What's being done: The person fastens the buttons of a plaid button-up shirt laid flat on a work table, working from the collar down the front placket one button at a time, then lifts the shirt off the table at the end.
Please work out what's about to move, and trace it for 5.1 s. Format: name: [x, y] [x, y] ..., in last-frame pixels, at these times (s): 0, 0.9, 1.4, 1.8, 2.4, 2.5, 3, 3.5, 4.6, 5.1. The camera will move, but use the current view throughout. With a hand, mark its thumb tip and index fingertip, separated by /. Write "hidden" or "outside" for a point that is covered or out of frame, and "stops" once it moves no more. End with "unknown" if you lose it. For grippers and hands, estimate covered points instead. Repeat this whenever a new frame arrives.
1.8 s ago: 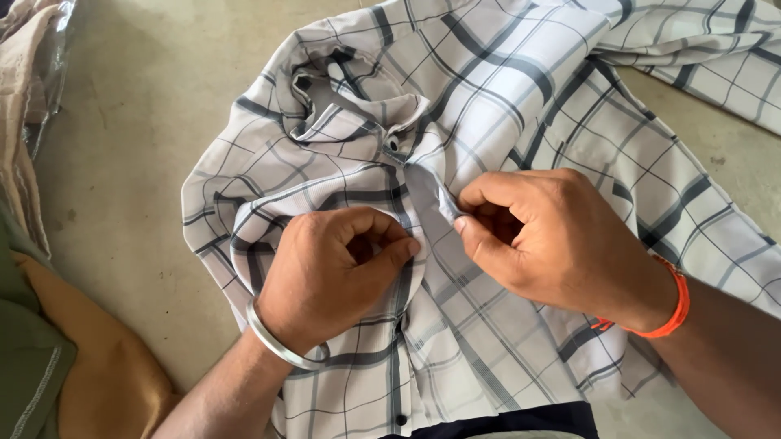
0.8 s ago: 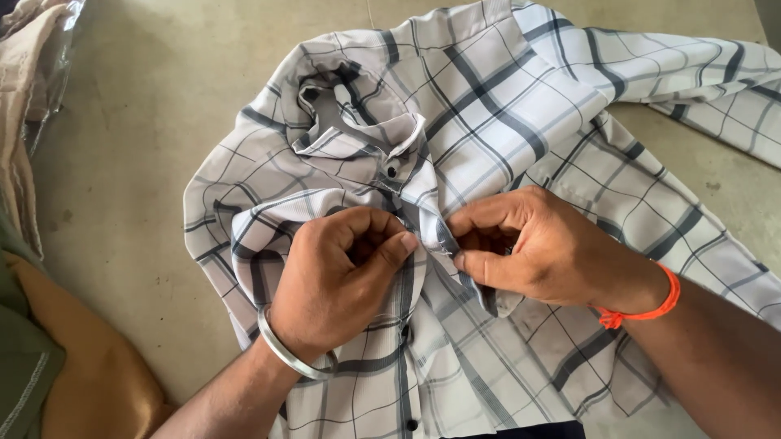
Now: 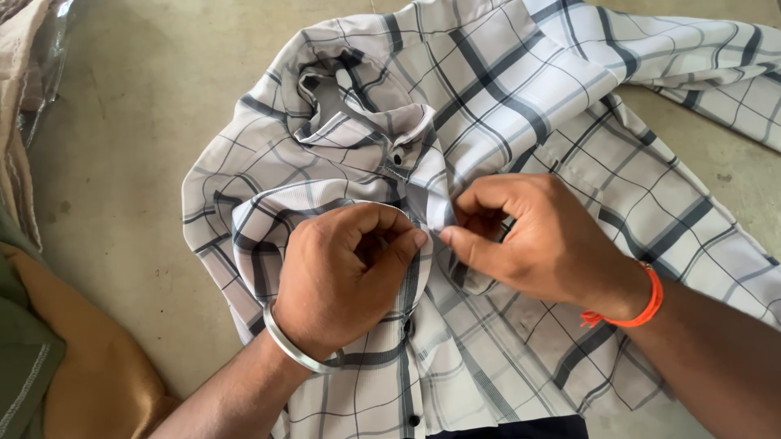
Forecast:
left hand: [419, 239]/[406, 235] [420, 236]/[417, 234] [422, 250]/[422, 236] [422, 248]/[420, 233] [432, 246]/[450, 214] [427, 247]/[453, 221] [427, 257]/[432, 243] [421, 237]/[422, 221] [373, 200]/[381, 187] [430, 273]/[401, 267]
right hand: [449, 237]/[466, 231] [440, 244]/[454, 238] [445, 234]/[451, 248] [445, 230]/[449, 251] [452, 249]/[449, 238] [452, 247]/[463, 242] [438, 267]/[445, 239] [452, 231]/[454, 219] [437, 257]/[467, 231] [456, 267]/[467, 256]

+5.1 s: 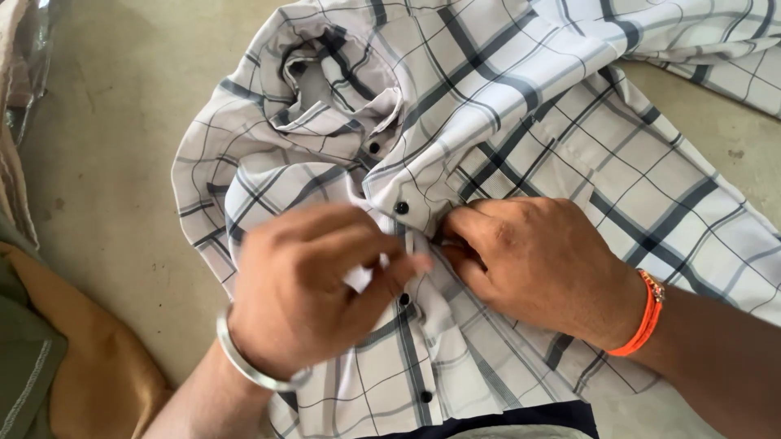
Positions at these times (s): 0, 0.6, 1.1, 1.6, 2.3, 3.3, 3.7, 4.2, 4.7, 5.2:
white plaid button-up shirt: [427, 232] [429, 228] [418, 215] [410, 210] [421, 198] [441, 215] [442, 211] [438, 197] [434, 189] [431, 186]
left hand: [422, 259]/[394, 254] [412, 302]/[384, 287] [372, 179]/[360, 152] [347, 167]/[346, 180] [402, 201]/[387, 179] [462, 279]/[441, 249] [465, 289]/[445, 255] [435, 258]/[441, 242] [423, 232]/[423, 218] [422, 241]/[421, 178]
right hand: [453, 252]/[463, 239] [471, 240]/[473, 241] [375, 161]/[397, 164] [402, 132]/[431, 149] [430, 192]/[436, 192] [484, 254]/[499, 263] [484, 257]/[494, 268] [462, 239]/[470, 241] [462, 231]/[453, 228] [450, 262]/[454, 237]

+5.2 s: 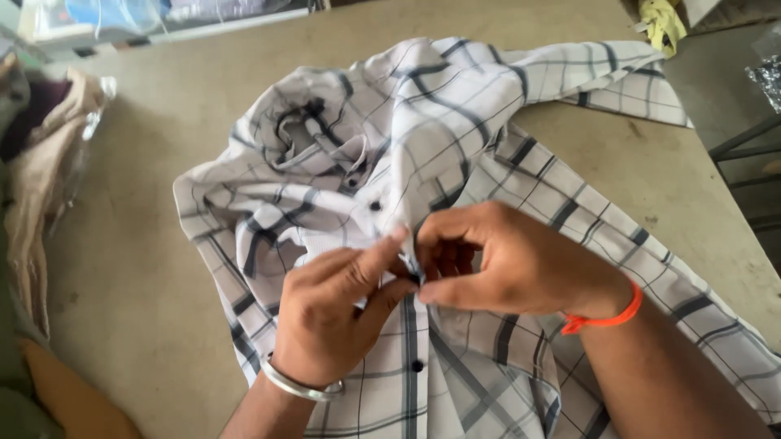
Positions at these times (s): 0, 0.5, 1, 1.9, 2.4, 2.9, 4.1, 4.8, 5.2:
white plaid button-up shirt: [412, 244] [412, 246] [411, 248] [411, 251] [409, 248] [407, 246] [417, 266] [409, 264] [389, 302]
left hand: [407, 289]/[404, 236] [406, 290]/[410, 277] [405, 281]/[402, 263] [380, 264]/[384, 257] [391, 269]/[390, 261] [387, 264]/[397, 234] [384, 262]/[350, 173] [369, 235]/[316, 179] [351, 312]/[299, 242]
right hand: [428, 304]/[432, 285] [427, 309]/[431, 284] [427, 286]/[422, 264] [411, 265]/[410, 249] [416, 258]/[429, 258] [409, 249]/[432, 256] [494, 331]/[488, 302] [525, 344]/[496, 282] [560, 407]/[510, 339]

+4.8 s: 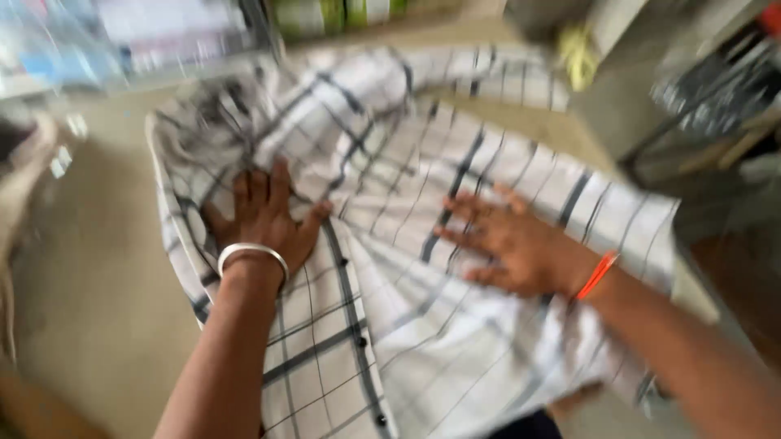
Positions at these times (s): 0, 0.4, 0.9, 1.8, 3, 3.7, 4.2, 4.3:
white plaid button-up shirt: [366, 226] [348, 251] [362, 257] [368, 264] [358, 270] [365, 261] stops
left hand: [330, 203]/[282, 160] [317, 264]/[269, 211] [390, 390]/[359, 333] [367, 372]/[359, 339] [382, 347]/[379, 336] [377, 338]/[372, 332] [385, 343]/[379, 334] [385, 344]/[380, 335]
right hand: [467, 284]/[440, 236] [488, 318]/[448, 272] [487, 360]/[482, 343] [444, 395]/[447, 346] [394, 335]/[397, 327] [409, 342]/[405, 346] [406, 340]/[403, 338] [404, 338]/[401, 334]

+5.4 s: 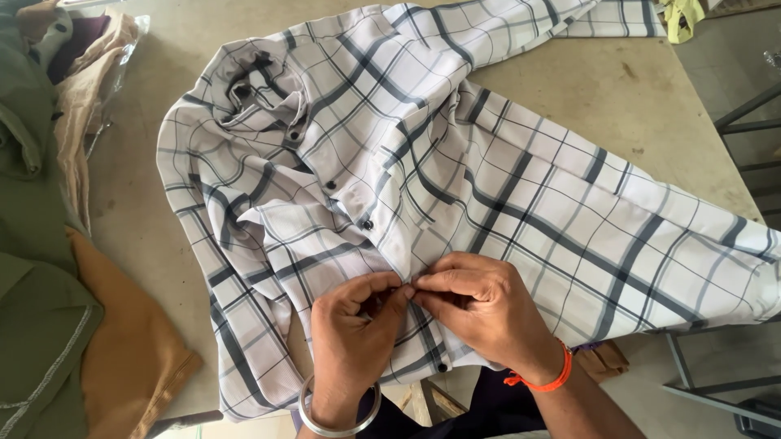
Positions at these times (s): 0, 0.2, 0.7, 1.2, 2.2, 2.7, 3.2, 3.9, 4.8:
white plaid button-up shirt: [393, 207] [392, 210] [394, 211] [392, 215] [405, 161] [394, 129] [380, 179] [383, 225] [375, 249]
left hand: [408, 291]/[403, 286] [408, 292]/[403, 289] [406, 295]/[401, 292] [404, 294]/[399, 291] [411, 200]/[410, 180] [376, 110]/[372, 99] [377, 246]/[369, 196] [403, 402]/[390, 374] [410, 426]/[399, 415]
right hand: [419, 299]/[414, 283] [421, 300]/[420, 285] [422, 297]/[420, 286] [418, 303]/[423, 293] [448, 233]/[453, 185] [498, 190]/[479, 174] [583, 316]/[538, 288] [490, 428]/[507, 409] [445, 415]/[448, 402]

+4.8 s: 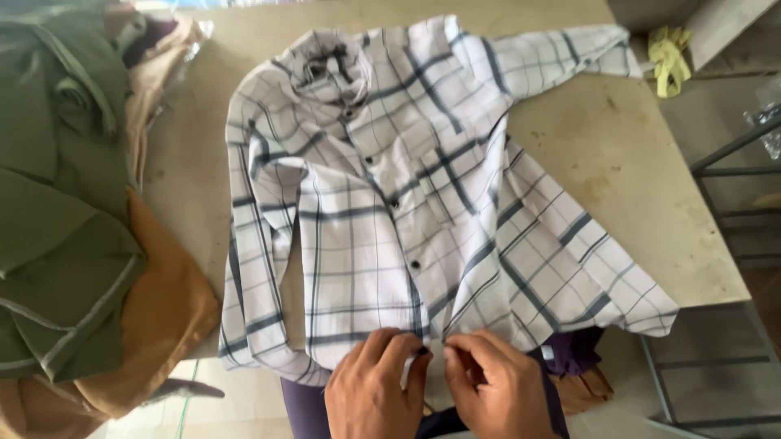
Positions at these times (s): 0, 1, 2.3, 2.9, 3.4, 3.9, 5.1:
left hand: [421, 354]/[413, 343] [430, 356]/[421, 347] [432, 365]/[426, 359] [431, 360]/[425, 356] stops
right hand: [451, 348]/[454, 339] [448, 359]/[440, 355] [445, 366]/[449, 365] [454, 367]/[447, 368] [443, 370]/[442, 358] [452, 363]/[440, 359] [447, 373]/[435, 367]

